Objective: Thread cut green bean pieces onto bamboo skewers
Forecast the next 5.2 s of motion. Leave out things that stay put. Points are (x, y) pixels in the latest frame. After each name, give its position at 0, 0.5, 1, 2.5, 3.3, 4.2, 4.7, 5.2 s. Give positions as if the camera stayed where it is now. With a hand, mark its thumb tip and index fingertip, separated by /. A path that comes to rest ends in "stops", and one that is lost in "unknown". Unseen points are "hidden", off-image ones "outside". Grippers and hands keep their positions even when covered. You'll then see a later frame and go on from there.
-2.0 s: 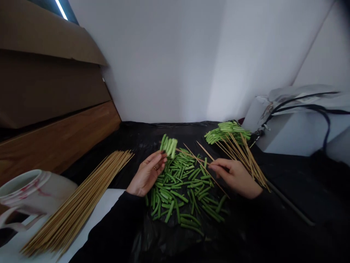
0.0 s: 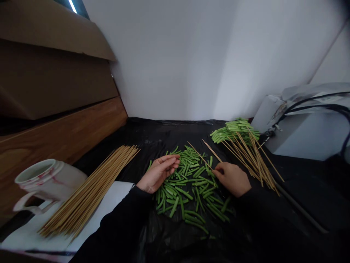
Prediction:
bamboo skewer: (208, 165) (203, 159) (210, 160) (233, 158) (231, 159) (204, 165) (203, 162) (205, 165)
green bean piece: hidden hidden hidden (213, 157) (212, 156) (182, 151) stops
left hand: (177, 159)/(180, 156) (171, 154)/(172, 150) (185, 165)/(186, 156) (216, 170)/(219, 173) (208, 159)/(207, 159) (181, 156)/(182, 154) (179, 155)/(183, 153) (182, 159)/(183, 155)
right hand: (215, 171)/(217, 174) (215, 165)/(212, 165) (214, 166)/(213, 167) (229, 158)/(227, 160) (228, 158)/(226, 159) (209, 167)/(204, 162) (208, 170)/(198, 159) (208, 171)/(198, 162)

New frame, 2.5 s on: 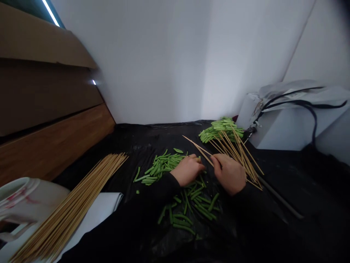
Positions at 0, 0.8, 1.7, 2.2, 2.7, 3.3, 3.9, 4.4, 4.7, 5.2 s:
bamboo skewer: (209, 160) (208, 160) (189, 167) (187, 167) (188, 170) (188, 170) (188, 170) (188, 170) (187, 172) (188, 173)
green bean piece: (199, 159) (199, 157) (167, 155) (165, 157) (167, 157) (168, 159) (168, 159) (168, 159) (169, 160) (171, 161)
left hand: (203, 171)/(206, 173) (195, 161)/(194, 160) (166, 161)/(168, 159) (164, 160)/(169, 157) (168, 164)/(169, 159) (167, 162)/(170, 159) (166, 162)/(169, 158) (167, 164)/(168, 160) (168, 165)/(169, 161) (169, 166)/(170, 163)
right hand: (213, 158)/(213, 160) (212, 158)/(212, 159) (194, 169)/(189, 165) (194, 172)/(183, 162) (193, 174)/(184, 165) (194, 174)/(184, 165) (194, 173)/(184, 165) (194, 176)/(184, 167) (192, 175)/(184, 172) (189, 174)/(185, 178)

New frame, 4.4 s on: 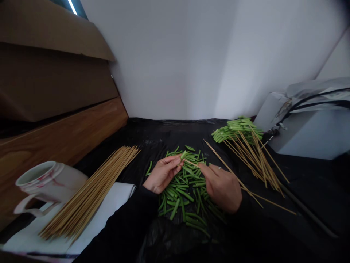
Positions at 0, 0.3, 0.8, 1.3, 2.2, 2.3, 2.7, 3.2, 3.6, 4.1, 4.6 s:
bamboo skewer: (203, 169) (203, 170) (203, 172) (203, 173) (213, 160) (216, 159) (212, 162) (212, 162) (208, 164) (207, 164) (204, 167)
green bean piece: (183, 156) (183, 156) (185, 158) (193, 164) (204, 154) (207, 152) (204, 157) (206, 156) (202, 160) (200, 160) (195, 163)
green bean piece: hidden hidden hidden hidden hidden hidden hidden hidden (185, 164) (180, 153) (177, 156)
left hand: (182, 161)/(182, 156) (182, 162)/(183, 157) (184, 163)/(184, 159) (191, 169)/(191, 166) (187, 165)/(189, 162) (189, 169)/(193, 166) (195, 177)/(196, 173) (201, 179)/(204, 171) (190, 165)/(191, 161) (180, 157)/(181, 155) (180, 157)/(182, 151)
right hand: (209, 175)/(198, 165) (207, 174)/(199, 170) (204, 173)/(199, 176) (202, 174)/(200, 179) (213, 163)/(209, 161) (215, 161)/(212, 159) (211, 163)/(210, 165) (212, 161)/(212, 165) (207, 164)/(206, 167) (206, 166)/(203, 164) (205, 171)/(199, 167)

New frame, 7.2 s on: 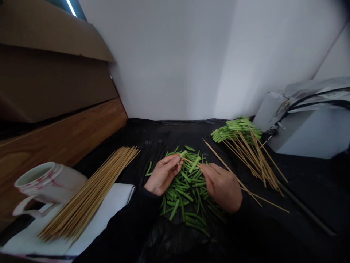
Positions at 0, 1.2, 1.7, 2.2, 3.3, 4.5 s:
bamboo skewer: (203, 167) (202, 170) (215, 160) (213, 162) (210, 164) (204, 167)
green bean piece: (195, 164) (194, 165) (208, 155) (206, 157) (203, 159) (196, 163)
green bean piece: (182, 155) (192, 164) (205, 154) (203, 156) (200, 158) (193, 162)
left hand: (181, 159)/(181, 156) (190, 165)/(190, 166) (179, 155)/(181, 155) (186, 168)/(183, 171) (196, 176)/(196, 171) (175, 155)/(178, 152)
right hand: (206, 172)/(198, 168) (201, 173)/(195, 172) (214, 162)/(212, 161) (213, 164)/(212, 166) (210, 165)/(208, 165) (205, 170)/(199, 165)

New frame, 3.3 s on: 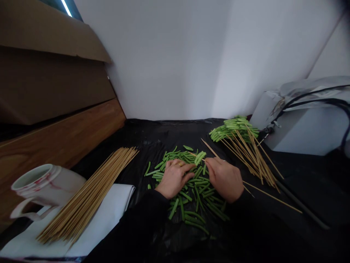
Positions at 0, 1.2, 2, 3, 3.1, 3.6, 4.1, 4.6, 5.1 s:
bamboo skewer: (208, 163) (202, 166) (202, 167) (200, 169) (200, 169) (200, 170) (199, 170) (199, 174) (210, 160)
green bean piece: (201, 158) (194, 162) (193, 164) (193, 165) (193, 165) (192, 166) (192, 166) (193, 168) (204, 156)
green bean piece: (199, 157) (192, 161) (190, 163) (190, 164) (190, 164) (189, 164) (190, 164) (190, 165) (201, 154)
green bean piece: hidden (174, 154) (177, 157) (182, 155) (183, 155) (188, 160) (187, 160) (188, 162) (199, 153)
left hand: (195, 175)/(195, 170) (174, 155)/(177, 151) (177, 157)/(178, 154) (182, 158)/(184, 159) (182, 159)/(184, 160) (186, 161)/(188, 163) (189, 165)/(189, 167) (192, 167)/(191, 168) (168, 152)/(168, 151)
right hand: (209, 164)/(206, 164) (204, 169)/(197, 164) (204, 171)/(196, 166) (202, 171)/(196, 171) (202, 171)/(196, 171) (201, 172)/(195, 171) (199, 173)/(193, 169) (199, 173)/(194, 177) (210, 162)/(206, 160)

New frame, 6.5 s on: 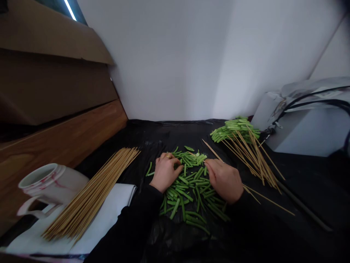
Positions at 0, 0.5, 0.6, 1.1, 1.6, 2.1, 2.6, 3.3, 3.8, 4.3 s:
bamboo skewer: (209, 164) (209, 164) (209, 164) (204, 166) (203, 167) (203, 167) (203, 169) (202, 170) (202, 171) (201, 174)
green bean piece: (203, 159) (202, 159) (203, 159) (198, 163) (197, 164) (197, 164) (197, 165) (196, 166) (196, 167) (194, 170)
green bean piece: (200, 158) (200, 158) (200, 158) (195, 161) (194, 162) (194, 162) (194, 164) (193, 165) (193, 166) (192, 168)
green bean piece: (197, 156) (197, 157) (197, 157) (192, 160) (191, 161) (191, 161) (191, 162) (191, 164) (190, 164) (189, 167)
green bean piece: hidden hidden (176, 160) (178, 154) (178, 154) (180, 154) (180, 154) (183, 156) (184, 158) (187, 164)
left hand: (182, 166)/(180, 165) (181, 165)/(182, 164) (179, 161)/(180, 158) (179, 157)/(181, 154) (179, 158)/(182, 157) (181, 158)/(182, 156) (180, 158)/(182, 157) (182, 161)/(184, 161) (183, 162)/(185, 162) (187, 165)/(187, 166)
right hand: (208, 165)/(205, 165) (207, 165)/(204, 166) (207, 165)/(204, 165) (204, 169)/(199, 166) (204, 171)/(198, 167) (205, 171)/(198, 168) (204, 172)/(198, 170) (203, 172)/(198, 175) (203, 173)/(199, 176) (202, 174)/(197, 178)

